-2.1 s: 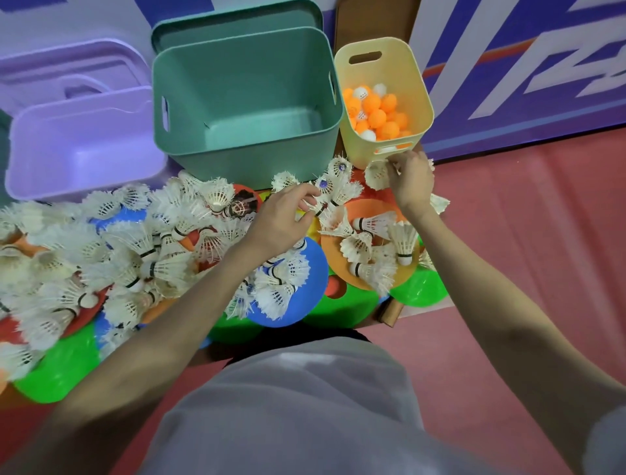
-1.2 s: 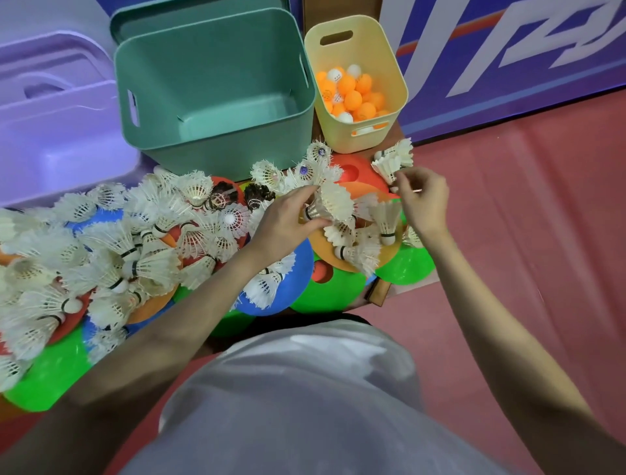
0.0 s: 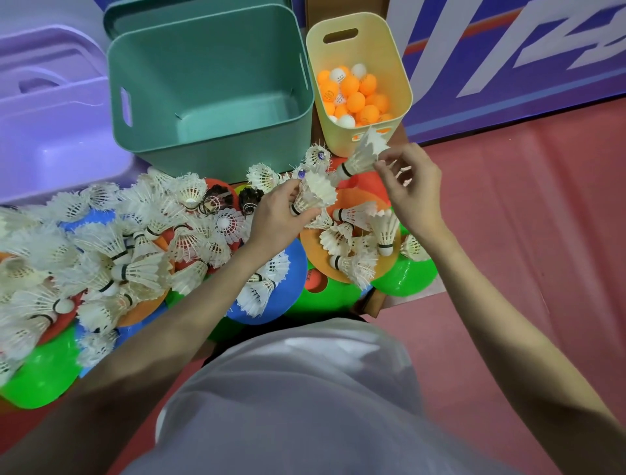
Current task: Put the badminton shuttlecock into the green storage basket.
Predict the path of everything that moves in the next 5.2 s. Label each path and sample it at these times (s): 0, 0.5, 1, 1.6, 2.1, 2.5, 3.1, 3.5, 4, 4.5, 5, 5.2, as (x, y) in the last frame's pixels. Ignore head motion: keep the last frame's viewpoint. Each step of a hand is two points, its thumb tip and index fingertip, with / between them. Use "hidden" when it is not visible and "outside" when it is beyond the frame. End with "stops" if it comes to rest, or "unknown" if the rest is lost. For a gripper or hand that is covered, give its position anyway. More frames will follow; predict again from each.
stack of white shuttlecocks: (313, 193) (320, 180) (330, 172) (316, 167) (320, 172) (329, 170) (333, 178) (312, 178) (310, 190) (301, 190) (300, 199) (295, 199)
white feather shuttlecock: (361, 156) (334, 165) hidden hidden hidden hidden hidden hidden hidden hidden hidden hidden
white feather shuttlecock: (399, 161) (399, 161) (398, 158) (375, 144) (340, 158) hidden hidden hidden hidden hidden hidden hidden
white feather shuttlecock: (412, 189) (412, 189) (412, 189) (412, 189) (412, 189) (412, 189) (401, 182) (384, 150) (332, 183) hidden hidden hidden
white feather shuttlecock: (385, 231) (385, 231) (385, 231) (385, 231) (385, 231) (385, 231) (385, 231) (385, 231) (385, 231) (385, 231) (382, 231) (383, 196)
left hand: (323, 210)/(302, 203) (331, 199)/(316, 167) (331, 193)/(315, 165) (320, 185)/(299, 156) (323, 195)/(305, 163) (327, 196)/(308, 165) (329, 201)/(313, 169) (311, 202)/(291, 172) (309, 224)/(298, 170) (299, 227)/(282, 187) (297, 241)/(277, 200) (290, 239)/(268, 200)
right hand: (378, 162)/(378, 165) (347, 184)/(345, 182) (405, 159)/(418, 158) (399, 151)/(395, 148) (356, 169)/(355, 166) (414, 166)/(420, 161) (410, 184)/(409, 181) (399, 172)/(389, 169) (355, 183)/(349, 179) (392, 210)/(394, 191) (394, 227)/(397, 221) (401, 194)/(401, 197)

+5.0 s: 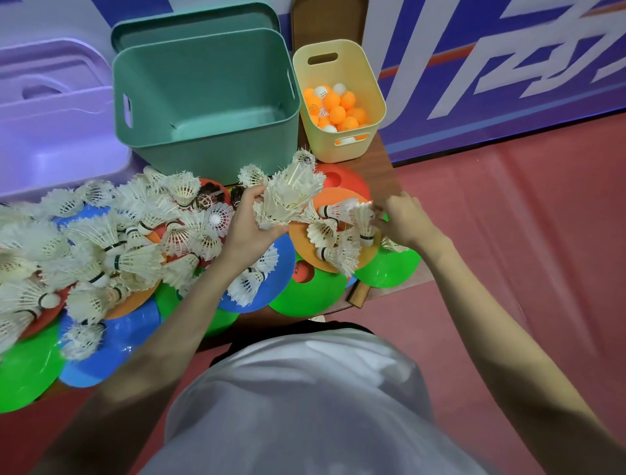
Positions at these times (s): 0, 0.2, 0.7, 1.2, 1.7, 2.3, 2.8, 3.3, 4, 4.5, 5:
stack of white shuttlecocks: (289, 193) (283, 192) (256, 173) (215, 95) (223, 116) (219, 137) (212, 138) (215, 130) stops
white feather shuttlecock: (364, 221) (363, 183) (279, 147) hidden hidden hidden hidden hidden hidden hidden hidden
white feather shuttlecock: (394, 244) (394, 244) (394, 244) (394, 244) (394, 244) (394, 244) (394, 244) (394, 244) (392, 236) (358, 216) hidden
stack of white shuttlecocks: hidden hidden hidden hidden hidden hidden hidden hidden hidden (307, 223) (265, 223)
left hand: (286, 227)/(268, 190) (280, 225)/(259, 190) (254, 208)/(232, 170) (199, 125)/(188, 84) (198, 137)/(200, 104) (199, 153)/(203, 128) (203, 128)/(198, 110) (228, 141)/(230, 124) (311, 225)/(315, 216) (315, 238)/(312, 215) (273, 239)/(260, 212)
right hand: (375, 216)/(377, 212) (378, 180)/(379, 185) (294, 149)/(287, 159) (254, 84)/(251, 86) (249, 103)/(247, 88) (244, 115)/(242, 113) (240, 116)/(244, 109) (324, 159)/(318, 145) (397, 249)/(401, 236) (362, 229)/(362, 225) (319, 230)/(317, 217)

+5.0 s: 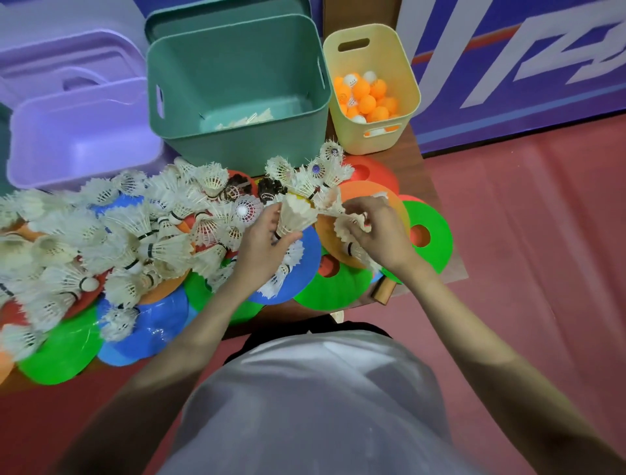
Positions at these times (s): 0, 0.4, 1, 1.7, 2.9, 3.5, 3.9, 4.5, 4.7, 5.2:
stack of white shuttlecocks: (292, 216) (267, 220) (275, 226) (266, 231) (188, 256) (192, 243) (192, 243) (197, 237) (193, 227) (212, 95)
white feather shuttlecock: (347, 227) (344, 227) (330, 205) (281, 220) hidden hidden hidden hidden hidden hidden
white feather shuttlecock: hidden hidden hidden hidden hidden (269, 211) (280, 208) (206, 206) (204, 205) hidden
left hand: (300, 233)/(287, 205) (274, 237)/(258, 214) (281, 251)/(263, 223) (276, 263)/(259, 222) (202, 273)/(181, 241) (205, 269)/(187, 233) (204, 271)/(185, 233) (206, 264)/(188, 226) (214, 254)/(198, 219) (222, 133)/(211, 94)
right hand: (346, 224)/(344, 212) (363, 222)/(361, 222) (346, 190)/(344, 193) (284, 217)/(285, 216) (242, 211)/(247, 232) (271, 213)/(278, 204) (291, 221)/(293, 224) (218, 213)/(218, 222) (214, 213)/(216, 227) (240, 83)/(248, 112)

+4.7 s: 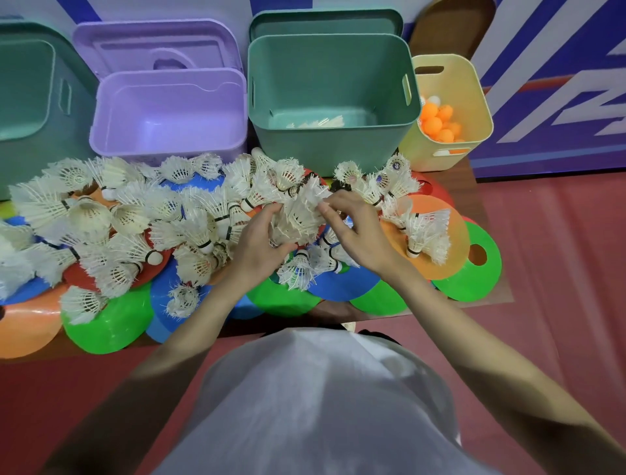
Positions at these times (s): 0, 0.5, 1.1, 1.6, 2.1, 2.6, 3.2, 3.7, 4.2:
stack of white shuttlecocks: (297, 214) (337, 98) (377, 72) (365, 101) (365, 108) (357, 109) (348, 127) (343, 122) (362, 117)
left hand: (297, 244)/(286, 208) (329, 132)/(324, 94) (363, 108)/(369, 85) (348, 122)/(355, 113) (354, 128)/(355, 112) (346, 121)/(349, 105) (337, 132)/(338, 116) (324, 114)/(325, 105) (316, 146)/(325, 130)
right hand: (323, 204)/(317, 218) (368, 89)/(362, 116) (380, 72)/(378, 85) (382, 97)/(378, 99) (383, 97)/(378, 86) (378, 101)/(376, 94) (374, 107)/(371, 110) (371, 109)/(370, 106) (383, 183)/(379, 176)

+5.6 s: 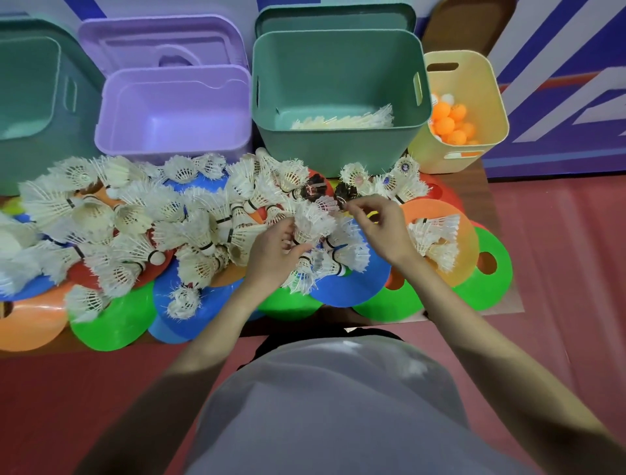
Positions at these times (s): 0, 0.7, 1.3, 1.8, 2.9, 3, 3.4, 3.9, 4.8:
stack of white shuttlecocks: (311, 221) (300, 227) (312, 218) (314, 221) (338, 235) (332, 229) (323, 227) (341, 224) (379, 216)
white feather shuttlecock: (344, 233) (341, 201) (329, 214) hidden hidden hidden hidden hidden hidden
white feather shuttlecock: (352, 256) (352, 256) (352, 256) (353, 260) (366, 213) (361, 216) hidden hidden hidden
white feather shuttlecock: hidden hidden hidden (381, 194) (381, 194) (381, 194) (372, 192) (358, 204) hidden
left hand: (312, 243)/(297, 221) (298, 244)/(285, 215) (317, 242)/(301, 218) (314, 247)/(299, 223) (331, 271)/(319, 228) (320, 267)/(318, 233) (314, 259)/(304, 227) (334, 255)/(324, 227) (365, 247)/(364, 212)
right hand: (349, 207)/(344, 210) (355, 203)/(355, 208) (341, 224)/(341, 215) (342, 275)/(367, 273) (365, 227)/(378, 231) (365, 229)/(381, 232) (382, 204)/(387, 198) (377, 207)/(371, 197) (452, 223)/(454, 233)

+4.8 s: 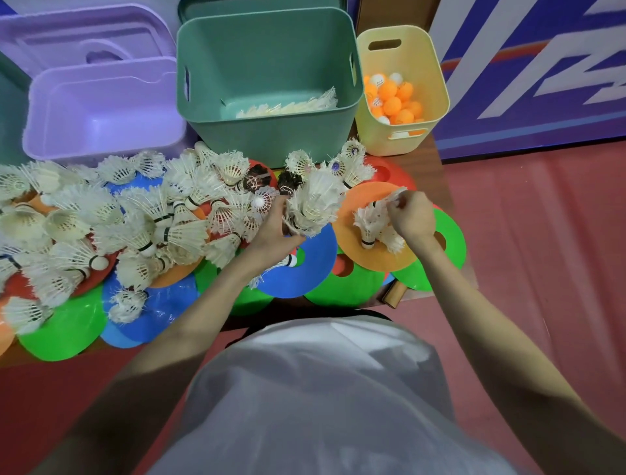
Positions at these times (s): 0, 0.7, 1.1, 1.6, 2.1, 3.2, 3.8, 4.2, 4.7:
stack of white shuttlecocks: (314, 203) (319, 204) (322, 203) (313, 198) (285, 174) (273, 60) (272, 83) (260, 80) (243, 71)
bright white shuttlecock: (388, 204) (350, 176) (335, 183) hidden hidden hidden hidden hidden hidden
white feather shuttlecock: (370, 224) (370, 224) (370, 224) (359, 221) (354, 136) hidden hidden hidden hidden
left hand: (303, 236)/(298, 200) (307, 237)/(302, 203) (326, 234)/(315, 196) (316, 227)/(301, 194) (286, 205)/(268, 171) (255, 87)/(261, 56) (244, 97)/(251, 88) (232, 77)/(237, 69) (239, 117)/(247, 100)
right hand: (396, 204)/(397, 214) (357, 192)/(355, 198) (346, 199)/(344, 188) (363, 225)/(357, 202) (366, 139)/(368, 144) (299, 59)/(298, 51) (300, 81)/(299, 78) (294, 88)/(295, 68) (313, 105)/(304, 90)

